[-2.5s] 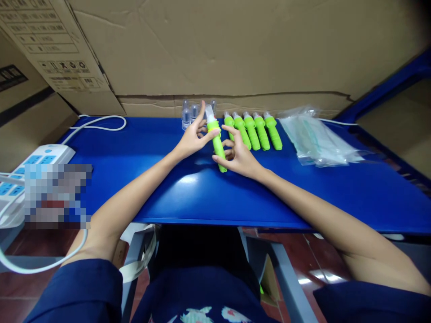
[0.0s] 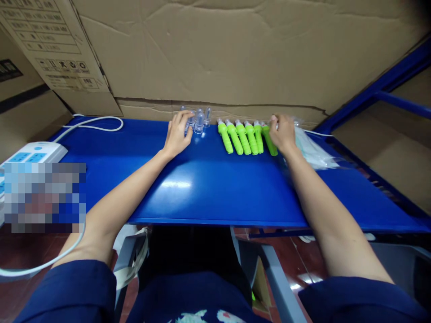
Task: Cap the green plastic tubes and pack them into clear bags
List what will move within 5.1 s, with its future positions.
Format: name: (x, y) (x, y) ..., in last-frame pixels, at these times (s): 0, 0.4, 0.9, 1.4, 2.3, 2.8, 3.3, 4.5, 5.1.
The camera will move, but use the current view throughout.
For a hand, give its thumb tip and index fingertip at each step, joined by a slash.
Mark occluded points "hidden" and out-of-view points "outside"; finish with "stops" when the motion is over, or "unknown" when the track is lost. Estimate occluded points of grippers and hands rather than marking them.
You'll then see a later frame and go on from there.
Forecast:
green plastic tube: (225, 136) (225, 136) (216, 141) (219, 146) (227, 147) (223, 145) (232, 135) (224, 136) (231, 140)
clear plastic cap: (183, 124) (183, 124) (182, 125) (183, 130) (195, 141) (196, 143) (194, 135) (193, 136) (194, 140)
left hand: (192, 127)/(196, 116) (182, 132)/(183, 111) (184, 131)/(185, 115) (186, 130)/(187, 121) (198, 141)/(190, 135) (203, 147)/(204, 144) (208, 139)/(202, 133) (206, 142)/(203, 131) (202, 134)/(194, 143)
right hand: (272, 119)/(267, 117) (220, 127)/(220, 120) (213, 132)/(214, 127) (210, 149)/(205, 136) (204, 156)/(201, 136) (204, 151)/(207, 144) (210, 145)/(213, 127) (228, 129)/(223, 128) (212, 148)/(216, 139)

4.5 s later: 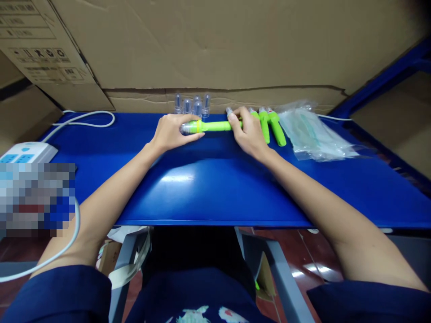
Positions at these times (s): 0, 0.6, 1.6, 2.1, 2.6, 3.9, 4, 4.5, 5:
green plastic tube: (211, 127) (215, 133) (211, 127) (217, 136) (216, 138) (214, 132) (217, 129) (234, 116) (232, 119)
clear plastic cap: (187, 128) (186, 133) (185, 128) (189, 135) (189, 138) (191, 132) (192, 128) (208, 115) (214, 114)
left hand: (203, 134)/(199, 122) (198, 125)/(191, 136) (200, 134)/(185, 134) (201, 136)/(187, 139) (202, 146)/(188, 139) (199, 133)/(192, 127) (200, 129)/(195, 113) (197, 126)/(195, 112) (194, 129)/(193, 120)
right hand: (228, 118)/(222, 117) (210, 140)/(215, 130) (209, 135)/(212, 123) (206, 139)/(214, 139) (208, 140)/(216, 141) (215, 140)/(214, 134) (218, 135)/(217, 128) (234, 123)/(242, 115) (230, 128)/(230, 114)

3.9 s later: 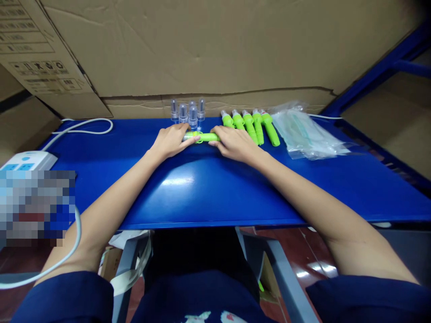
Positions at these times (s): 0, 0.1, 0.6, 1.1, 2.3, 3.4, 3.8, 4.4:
green plastic tube: (207, 137) (209, 134) (226, 121) (224, 124) (230, 124) stops
green plastic tube: (228, 121) (228, 121) (228, 121) (228, 121) (228, 121) (210, 125) (209, 126) (213, 128)
clear plastic cap: (188, 136) (188, 132) (203, 119) (209, 118) (226, 115) stops
clear plastic cap: (193, 115) (193, 115) (193, 115) (193, 115) hidden (174, 117) (178, 120) (179, 129)
left hand: (196, 137)/(189, 131) (196, 133)/(191, 118) (193, 130)/(190, 117) (191, 133)/(189, 124) (195, 122)/(199, 103) (164, 104)/(162, 116) (172, 107)/(166, 117) (192, 124)/(181, 126)
right hand: (211, 143)/(210, 137) (214, 138)/(213, 132) (229, 126)/(236, 118) (225, 131)/(224, 118) (227, 134)/(234, 124) (217, 130)/(221, 109) (220, 130)/(218, 112) (220, 129)/(217, 115)

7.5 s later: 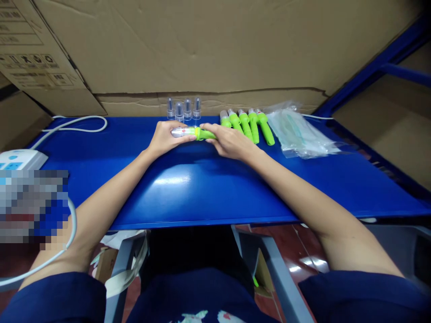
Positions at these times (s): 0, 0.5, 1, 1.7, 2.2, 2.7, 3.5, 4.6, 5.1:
green plastic tube: (202, 134) (204, 134) (202, 121) (209, 126) (208, 131) (214, 111) (222, 122) (216, 126) (216, 126)
green plastic tube: (236, 123) (236, 123) (236, 123) (236, 123) (236, 123) (236, 123) (236, 123) (236, 123) (239, 138)
clear plastic cap: (178, 132) (183, 133) (169, 125) (174, 129) (177, 130) (188, 111) (212, 114) stops
left hand: (199, 139)/(188, 132) (200, 145)/(192, 129) (190, 129)/(174, 129) (194, 139)/(177, 128) (188, 131)/(181, 122) (193, 134)/(183, 97) (190, 133)/(182, 107) (185, 123)/(180, 101) (185, 117)/(180, 96)
right hand: (210, 139)/(198, 129) (210, 134)/(204, 128) (211, 130)/(211, 117) (219, 119)/(222, 132) (212, 125)/(225, 140) (233, 97)/(237, 115) (217, 127)/(217, 123) (232, 126)/(230, 122) (234, 121)/(232, 120)

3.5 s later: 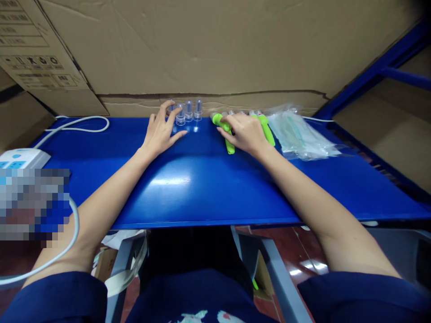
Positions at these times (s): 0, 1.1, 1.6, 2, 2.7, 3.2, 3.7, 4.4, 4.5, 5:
green plastic tube: (237, 125) (237, 125) (239, 139) (241, 139) (240, 139) (239, 138) (234, 124) (226, 148) (226, 148) (222, 150)
clear plastic cap: (181, 114) (181, 114) (181, 110) (173, 123) (170, 130) (170, 132) (176, 129) (190, 130) (191, 132) (194, 139)
left hand: (191, 134)/(183, 108) (186, 124)/(182, 103) (187, 118)/(182, 97) (178, 130)/(178, 117) (172, 136)/(169, 123) (173, 136)/(169, 127) (183, 135)/(182, 124) (188, 135)/(194, 122) (191, 136)/(198, 124) (202, 145)/(206, 134)
right hand: (218, 129)/(218, 124) (233, 127)/(231, 123) (235, 123)/(233, 121) (235, 124)/(234, 120) (233, 134)/(237, 122) (232, 132)/(233, 122) (230, 123)/(231, 104) (213, 143)/(204, 134) (212, 143)/(203, 134) (205, 140)/(205, 134)

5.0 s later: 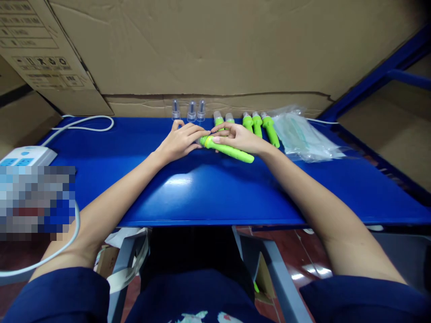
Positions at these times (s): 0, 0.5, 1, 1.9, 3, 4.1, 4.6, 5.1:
green plastic tube: (226, 150) (229, 148) (223, 144) (206, 131) (206, 130) (205, 134) stops
left hand: (205, 145)/(209, 134) (209, 152)/(211, 135) (208, 147)/(205, 132) (194, 131)/(186, 128) (194, 128)/(183, 130) (195, 136)/(184, 132) (194, 137)/(184, 130) (194, 143)/(188, 128)
right hand: (208, 140)/(208, 134) (207, 136)/(206, 133) (220, 111)/(207, 134) (220, 134)/(217, 127) (224, 135)/(219, 128) (224, 133)/(219, 134) (217, 142)/(217, 135) (221, 139)/(219, 132)

